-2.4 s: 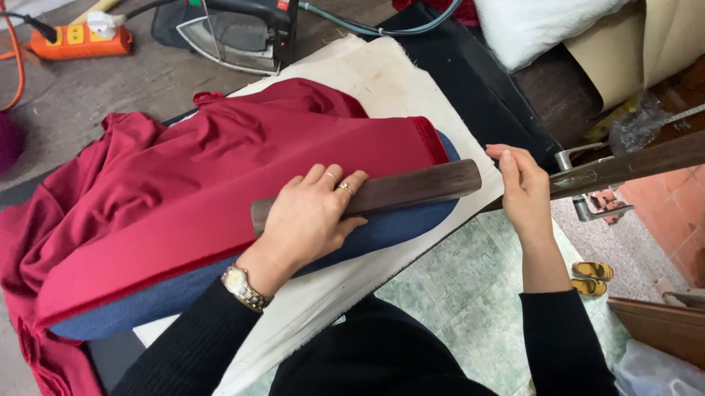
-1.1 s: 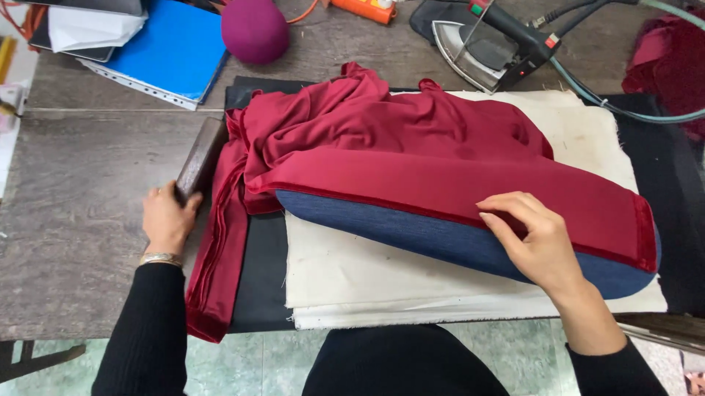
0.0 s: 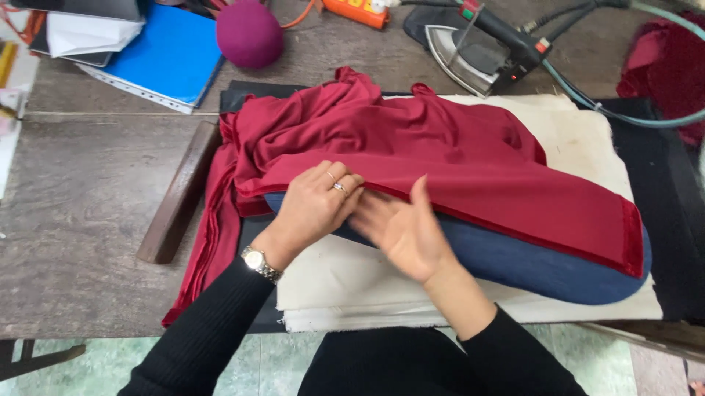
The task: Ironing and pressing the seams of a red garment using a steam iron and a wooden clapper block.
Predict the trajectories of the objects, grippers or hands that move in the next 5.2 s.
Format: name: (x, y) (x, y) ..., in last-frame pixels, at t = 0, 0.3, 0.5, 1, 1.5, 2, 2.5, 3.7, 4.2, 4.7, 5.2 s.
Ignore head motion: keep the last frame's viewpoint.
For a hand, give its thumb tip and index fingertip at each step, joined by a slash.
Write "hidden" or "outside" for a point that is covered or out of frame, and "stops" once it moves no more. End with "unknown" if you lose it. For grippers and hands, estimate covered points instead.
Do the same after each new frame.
red garment: (402, 154) (389, 145) (387, 128) (432, 127) (461, 136) (458, 90) (447, 154) (452, 117) (429, 148) (422, 159) (411, 157)
left hand: (361, 188)/(358, 182) (336, 175)/(343, 165) (276, 147)/(287, 135) (269, 123)/(272, 115) (326, 142)/(324, 110) (263, 43)/(267, 29) (293, 148)/(295, 132) (222, 76)/(240, 55) (272, 137)/(292, 127) (312, 198)/(319, 166) (331, 200)/(352, 186)
right hand: (417, 178)/(367, 186) (434, 148)/(397, 160) (488, 114)/(443, 124) outside/(651, 89) outside/(689, 112) outside (678, 203)/(646, 235) outside (700, 199)/(676, 195) (681, 226)/(636, 220) (674, 234)/(644, 226)

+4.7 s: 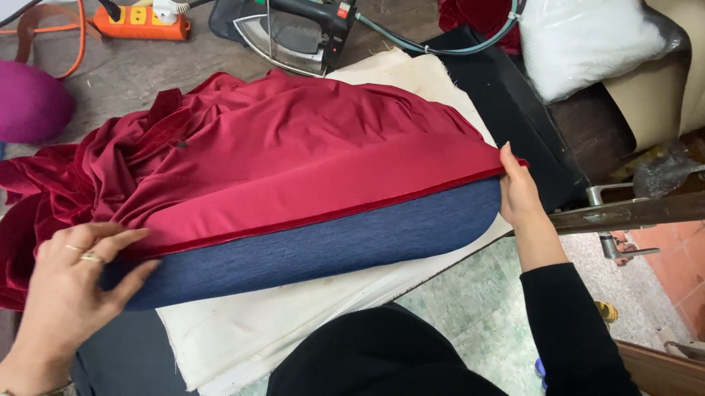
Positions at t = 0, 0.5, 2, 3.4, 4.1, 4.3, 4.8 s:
red garment: (275, 165) (263, 167) (244, 162) stops
steam iron: (295, 31) (295, 31) (295, 31) (417, 44) (507, 187) (468, 196) (376, 220)
left hand: (153, 266)/(142, 229) (171, 261)/(187, 236) (305, 226)/(290, 179) (303, 225)/(285, 184) (219, 256)/(213, 235) (203, 262)/(200, 240) (160, 268)/(160, 253)
right hand: (506, 142)/(478, 147) (508, 149)/(488, 149) (458, 169)/(457, 139) outside/(447, 21) (512, 162)/(538, 181) (480, 181)/(503, 191) (356, 213)/(415, 209)

